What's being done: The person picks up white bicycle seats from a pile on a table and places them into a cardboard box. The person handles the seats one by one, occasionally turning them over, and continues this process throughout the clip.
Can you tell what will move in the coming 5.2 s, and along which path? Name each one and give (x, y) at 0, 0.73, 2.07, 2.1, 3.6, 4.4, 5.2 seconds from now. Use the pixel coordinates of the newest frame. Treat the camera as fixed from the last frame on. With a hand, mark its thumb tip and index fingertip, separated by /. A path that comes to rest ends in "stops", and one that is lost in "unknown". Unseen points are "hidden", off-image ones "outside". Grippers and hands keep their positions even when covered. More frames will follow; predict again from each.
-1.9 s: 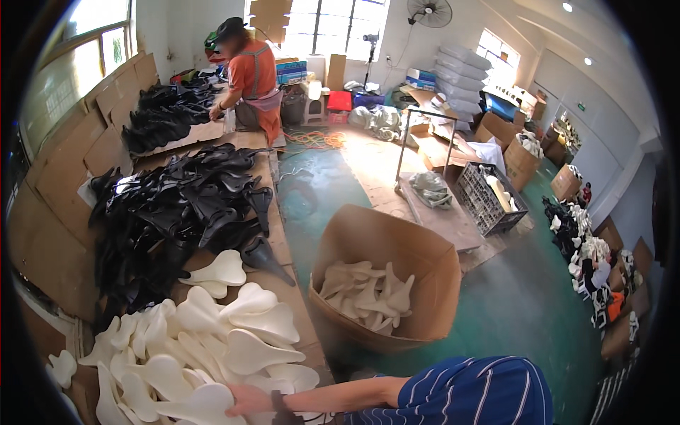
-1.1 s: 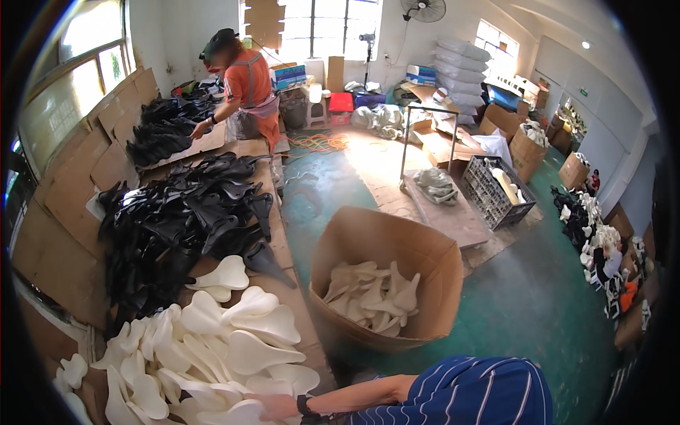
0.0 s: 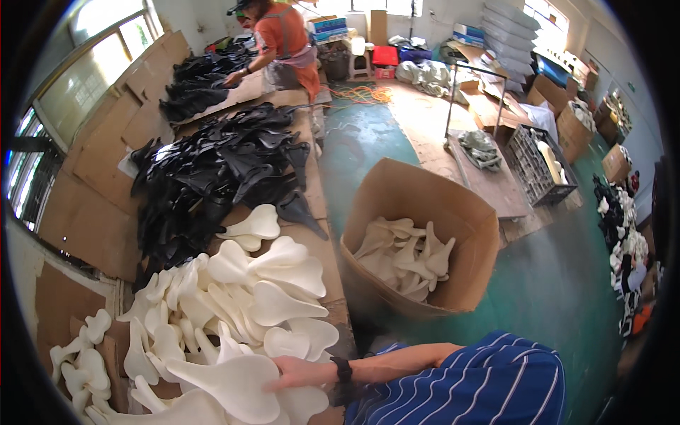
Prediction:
bunch of white foam bicycle seats: (228, 389) (412, 212) hidden hidden hidden hidden hidden
bunch of white foam bicycle seats: (297, 340) (297, 340) (295, 338) (296, 336) (313, 346) (306, 349) (317, 317)
left hand: (223, 405)/(199, 412) (387, 330)/(376, 295) (255, 356)/(242, 366) (255, 355)/(241, 365) (277, 366)/(287, 367) (271, 371)/(284, 366) (276, 350)/(286, 341)
right hand: (265, 389)/(254, 375) (435, 260)/(429, 260) (283, 304)/(281, 280) (283, 308)/(281, 285) (322, 336)/(325, 341) (315, 345)/(317, 350) (329, 313)/(323, 302)

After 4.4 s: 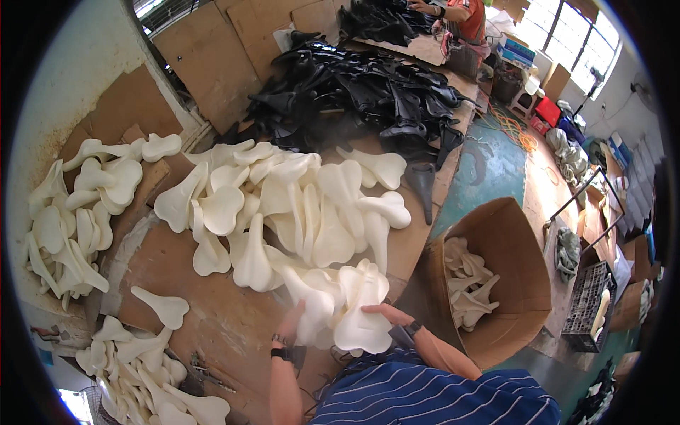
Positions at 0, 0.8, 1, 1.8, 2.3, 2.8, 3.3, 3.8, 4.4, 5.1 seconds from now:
bunch of white foam bicycle seats: (340, 303) (369, 301) (376, 305) (414, 299) (482, 285) hidden hidden hidden hidden hidden
white foam bicycle seat: (380, 166) (380, 166) (380, 166) (380, 166) (380, 166) (380, 166) (380, 166) (369, 162) (364, 159) (352, 189)
left hand: (302, 300)/(314, 304) (335, 291)/(345, 288) (349, 291)/(356, 292) (406, 287)/(397, 279) (433, 310)/(424, 288) (314, 335)/(304, 331) (298, 316)/(309, 326) (297, 321)/(311, 333) (301, 329)/(317, 340) (312, 304)/(308, 306)
right hand: (362, 309)/(356, 313) (407, 294)/(403, 280) (412, 299)/(408, 283) (437, 300)/(428, 289) (489, 316)/(474, 319) (407, 237)/(414, 220) (394, 198)/(397, 183) (358, 170)/(370, 156) (359, 163)/(369, 161) (346, 205)/(345, 201)

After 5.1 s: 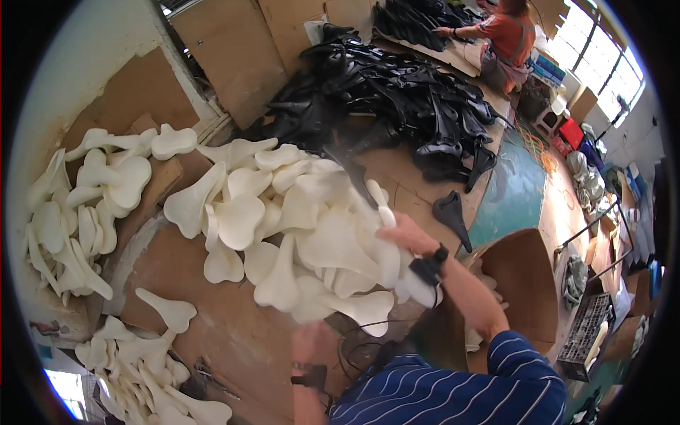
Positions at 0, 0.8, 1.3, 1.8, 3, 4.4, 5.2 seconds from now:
black plastic saddle shell: (352, 172) (290, 257) (290, 257) (283, 280) (289, 265) (396, 138) (376, 151)
white foam bicycle seat: hidden (326, 333) (329, 343) (332, 346) (334, 348) (343, 327) (317, 311)
white foam bicycle seat: hidden (414, 260) (414, 260) (414, 260) (414, 260) (414, 260) (434, 243)
left hand: (330, 327)/(324, 326) (301, 300)/(292, 287) (294, 317)/(284, 308) (308, 318)/(295, 303) (311, 313)/(304, 304) (316, 330)/(298, 315) (268, 312)/(264, 297)
right hand: (379, 233)/(376, 225) (352, 294)/(353, 288) (335, 299)/(342, 275) (318, 325)/(319, 312) (327, 322)/(321, 311) (436, 186)/(431, 199) (436, 273)/(433, 264)

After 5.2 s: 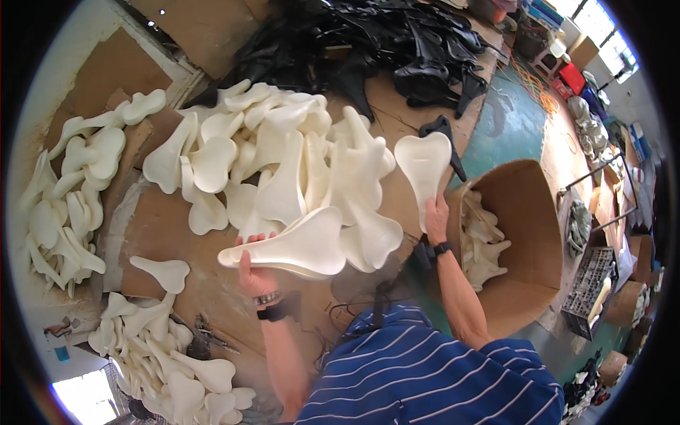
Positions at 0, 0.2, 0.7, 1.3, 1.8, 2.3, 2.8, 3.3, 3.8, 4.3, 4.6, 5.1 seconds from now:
white foam bicycle seat: (297, 246) (307, 247) (316, 254) (314, 258) (298, 293) (289, 310) hidden hidden hidden hidden hidden hidden
white foam bicycle seat: (423, 168) (400, 182) (387, 180) (384, 181) (389, 195) (420, 219) (535, 283) hidden hidden hidden hidden hidden
bunch of white foam bicycle seats: (329, 207) (329, 207) (315, 208) (318, 215) (301, 242) (301, 245) (498, 217) (518, 256) hidden hidden hidden hidden
bunch of white foam bicycle seats: hidden hidden hidden hidden hidden hidden hidden (265, 126) (265, 126) (244, 133) (244, 144) (250, 152)
left hand: (246, 252)/(242, 238) (270, 236)/(263, 236) (279, 243)/(272, 244) (280, 247)/(271, 240) (257, 285)/(238, 270) (241, 306)/(211, 281) (438, 305)/(433, 255) (415, 279)/(408, 249) (273, 245)/(274, 246) (262, 241)/(273, 249) stops
right hand: (427, 201)/(425, 192) (394, 215)/(391, 211) (367, 208)/(371, 203) (347, 222)/(357, 206) (342, 255)/(345, 230) (350, 270)/(347, 237) (474, 271)/(471, 257) (496, 291)/(493, 291) (426, 188)/(428, 177) (233, 95)/(236, 89) (218, 109)/(232, 99) (243, 115)/(247, 112)

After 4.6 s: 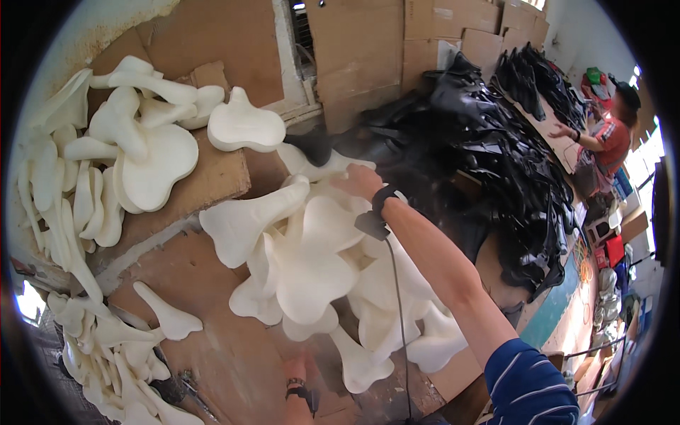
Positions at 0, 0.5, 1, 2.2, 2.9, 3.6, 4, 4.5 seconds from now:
bunch of white foam bicycle seats: (324, 223) (326, 236) (325, 276) (342, 282) hidden hidden hidden hidden
white foam bicycle seat: (319, 165) (319, 165) (319, 165) (314, 161) (334, 193) (308, 255) hidden hidden
white foam bicycle seat: hidden hidden hidden hidden (304, 152) (304, 152) (291, 153) (284, 156)
left hand: (302, 348)/(309, 359) (303, 350)/(311, 362) (282, 354)/(292, 353) (312, 174)/(299, 184) (332, 215)/(325, 219) (287, 316)/(289, 306) (294, 173)/(281, 160) (289, 174)/(275, 165)
right hand: (331, 184)/(348, 177) (351, 206)/(356, 202) (376, 337)/(378, 326) (356, 279)/(373, 257) (359, 320)/(361, 315) (438, 349)/(439, 335) (414, 350)/(418, 338) (417, 346)/(417, 330)

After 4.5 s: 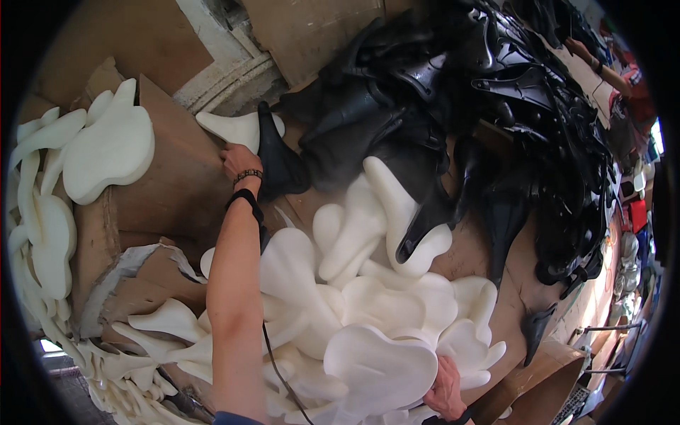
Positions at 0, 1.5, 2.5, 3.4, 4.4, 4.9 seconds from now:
white foam bicycle seat: (240, 130) (349, 364) (349, 364) hidden hidden hidden
white foam bicycle seat: (356, 228) (364, 240) (436, 227) hidden hidden hidden
white foam bicycle seat: (407, 221) (416, 232) (526, 357) hidden hidden hidden
bunch of white foam bicycle seats: hidden (366, 327) (366, 327) (379, 335) (373, 390) outside
left hand: (246, 154)/(227, 147) (362, 254)/(342, 212) (339, 335)/(321, 282) outside/(290, 409) outside outside
right hand: (419, 380)/(421, 360) (438, 248)/(440, 251) (530, 368)/(519, 341) (468, 349)/(479, 308) outside outside

